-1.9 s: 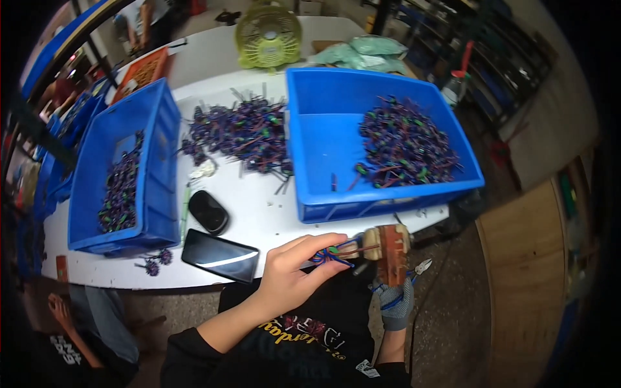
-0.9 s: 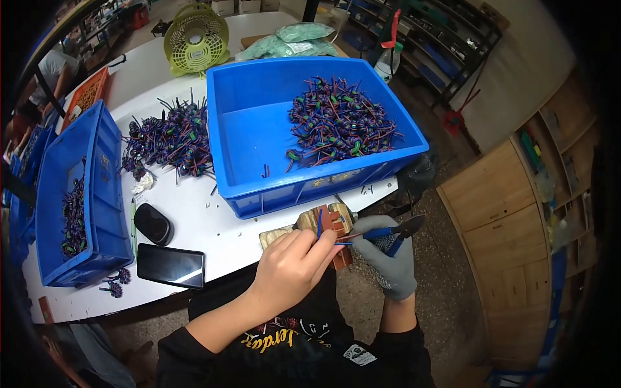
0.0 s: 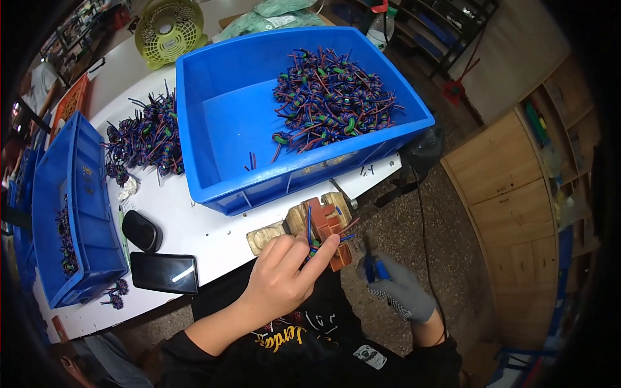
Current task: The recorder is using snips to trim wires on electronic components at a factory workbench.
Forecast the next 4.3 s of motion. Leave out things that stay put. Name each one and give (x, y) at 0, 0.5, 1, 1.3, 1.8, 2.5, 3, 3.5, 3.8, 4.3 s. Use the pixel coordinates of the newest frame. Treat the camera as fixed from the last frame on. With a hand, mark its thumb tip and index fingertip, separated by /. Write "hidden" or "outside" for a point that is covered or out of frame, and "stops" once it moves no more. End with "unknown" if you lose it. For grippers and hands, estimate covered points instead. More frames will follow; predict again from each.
blue-handled snips: (372, 262) (362, 258) (386, 240) (376, 249) (366, 255) (370, 259) (371, 262) (360, 246) (364, 258) (366, 251)
left hand: (312, 257)/(334, 235) (314, 256)/(331, 233) (330, 246)/(345, 226) (329, 242)/(346, 224) (319, 246)/(331, 225) (312, 252)/(335, 227) (312, 252)/(336, 228) stops
right hand: (370, 283)/(360, 257) (369, 283)/(357, 252) (378, 248)/(373, 258) (378, 244)/(374, 258) (373, 260)/(365, 257) (376, 287)/(366, 246) (377, 286)/(370, 250) (362, 258)/(361, 262) (362, 251)/(361, 276) (367, 268)/(361, 247)

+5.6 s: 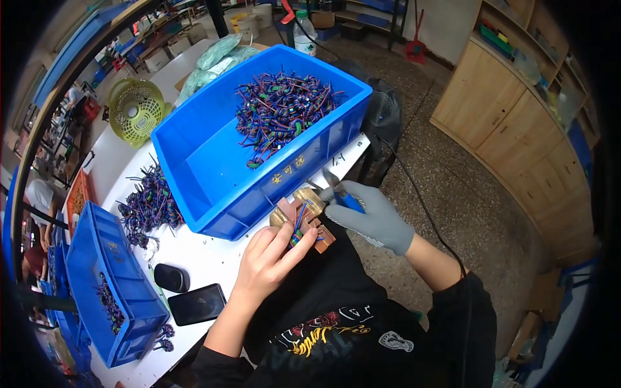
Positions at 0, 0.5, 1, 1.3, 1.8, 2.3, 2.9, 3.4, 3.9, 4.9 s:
blue-handled snips: (342, 195) (311, 206) (337, 227) (333, 227) (311, 218) (327, 211) (366, 242) (358, 230) (362, 227) (361, 233)
green toroid coil with blue and red wires: (296, 237) (301, 239) (313, 256) (314, 255) (295, 244) (303, 241) stops
left hand: (295, 246)/(312, 227) (298, 243)/(315, 233) (313, 261)/(318, 257) (312, 258)/(316, 252) (299, 248)/(297, 234) (300, 249)/(305, 224) (300, 246)/(308, 220) stops
right hand: (332, 211)/(329, 207) (310, 222)/(307, 214) (319, 247)/(329, 244) (322, 243)/(330, 238) (312, 224)/(313, 219) (328, 220)/(325, 213) (377, 262)/(360, 235) (369, 254)/(357, 223) (371, 248)/(361, 219) (364, 249)/(361, 246)

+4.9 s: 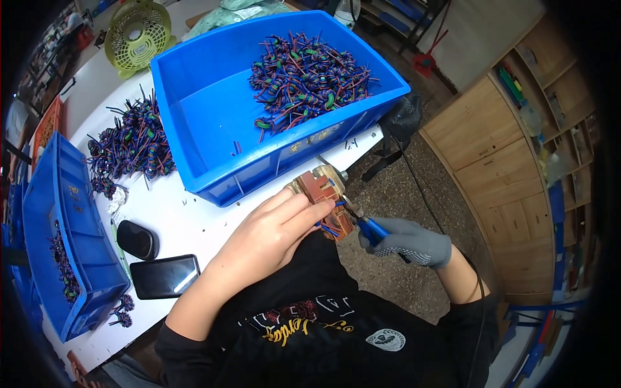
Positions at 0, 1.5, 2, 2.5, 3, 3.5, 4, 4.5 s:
blue-handled snips: (366, 225) (359, 231) (360, 216) (361, 217) (367, 209) (386, 212) (399, 219) (393, 176)
green toroid coil with blue and red wires: (317, 223) (316, 219) (317, 220) (318, 219) (317, 222) (339, 251) (317, 259) (47, 284)
left hand: (311, 227)/(331, 204) (308, 224)/(331, 202) (310, 223)/(332, 200) (309, 223)/(330, 199) (307, 225)/(327, 204) (324, 249)/(350, 229) (308, 257)/(315, 237) (54, 284)/(43, 276)
right hand: (369, 243)/(361, 238) (353, 216)/(358, 238) (357, 224)/(349, 231) (365, 235)/(350, 208) (354, 221)/(346, 226) (356, 236)/(349, 229) (361, 220)/(357, 210) (378, 185)/(370, 180)

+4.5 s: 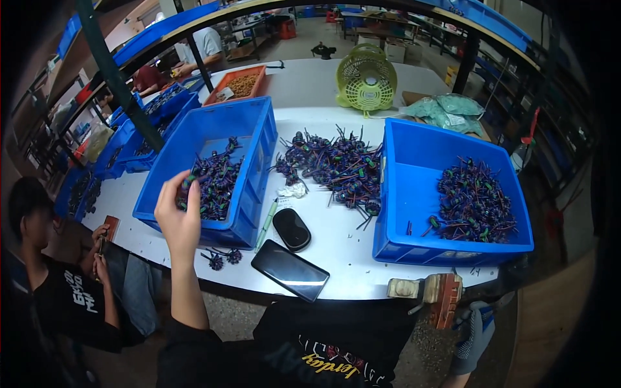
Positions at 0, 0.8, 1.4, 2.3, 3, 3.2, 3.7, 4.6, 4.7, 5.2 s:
blue-handled snips: (488, 309) (473, 318) (480, 323) hidden (468, 317) (469, 317) (462, 324) (471, 311) (470, 311) (440, 345)
green toroid coil with blue and red wires: hidden (279, 167) (330, 193) (456, 312) (428, 308) (431, 306) (426, 306) stops
left hand: (197, 189)/(191, 175) (292, 182)/(287, 177) (339, 203)/(331, 197) (453, 320)/(453, 316) (421, 317)/(427, 306) (420, 313)/(437, 305) (416, 314)/(441, 301) (418, 316)/(443, 303) stops
right hand: (475, 310)/(472, 304) (466, 319)/(462, 314) (475, 323)/(471, 315) (474, 316)/(471, 309) (444, 317)/(449, 308) (445, 316)/(451, 307) (442, 324)/(447, 311) (445, 315)/(449, 308) (445, 318)/(448, 307) (429, 365)/(433, 334)

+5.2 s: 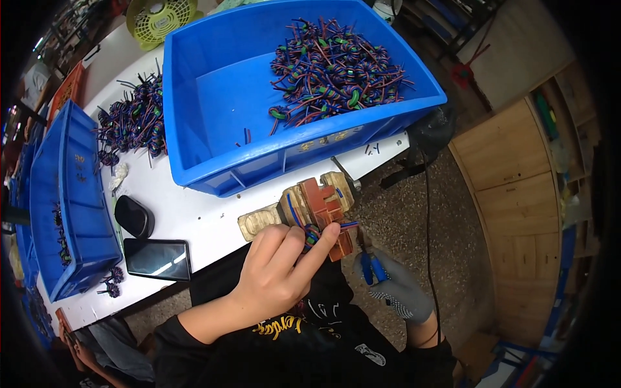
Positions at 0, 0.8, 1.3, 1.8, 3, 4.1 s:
blue-handled snips: (370, 258) (367, 249) (372, 252) (369, 247) hidden (371, 189)
left hand: (308, 252)/(335, 223) (306, 247)/(341, 224) (309, 246)/(342, 221) (310, 247)/(343, 220) (343, 227)/(355, 202) (318, 237)/(328, 224)
right hand: (369, 290)/(356, 246) (370, 250)/(361, 249) (365, 262)/(359, 242) (367, 259)/(357, 240) (380, 237)/(374, 247) (348, 199)/(346, 176)

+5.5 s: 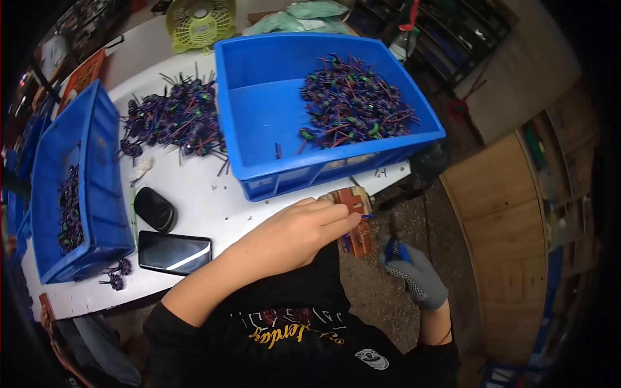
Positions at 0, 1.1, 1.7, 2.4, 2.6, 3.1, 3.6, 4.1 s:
blue-handled snips: (395, 245) (408, 236) (406, 233) (410, 215) (394, 202) (379, 210) (370, 214) (380, 252)
green toroid coil with blue and red wires: (343, 229) (358, 266) (359, 265) (350, 251) (343, 237) (336, 229) (334, 232) (338, 233)
left hand: (322, 239)/(357, 215) (355, 267)/(376, 245) (349, 265)/(363, 255) (336, 253)/(355, 236) (329, 241)/(351, 225) (319, 234)/(342, 219) (323, 239)/(342, 221) (323, 240)/(350, 218)
right hand: (389, 263)/(379, 251) (366, 253)/(362, 243) (369, 251)/(362, 246) (379, 228)/(372, 224) (372, 217)/(369, 214) (360, 219)/(362, 203) (358, 224)/(358, 208) (379, 271)/(369, 237)

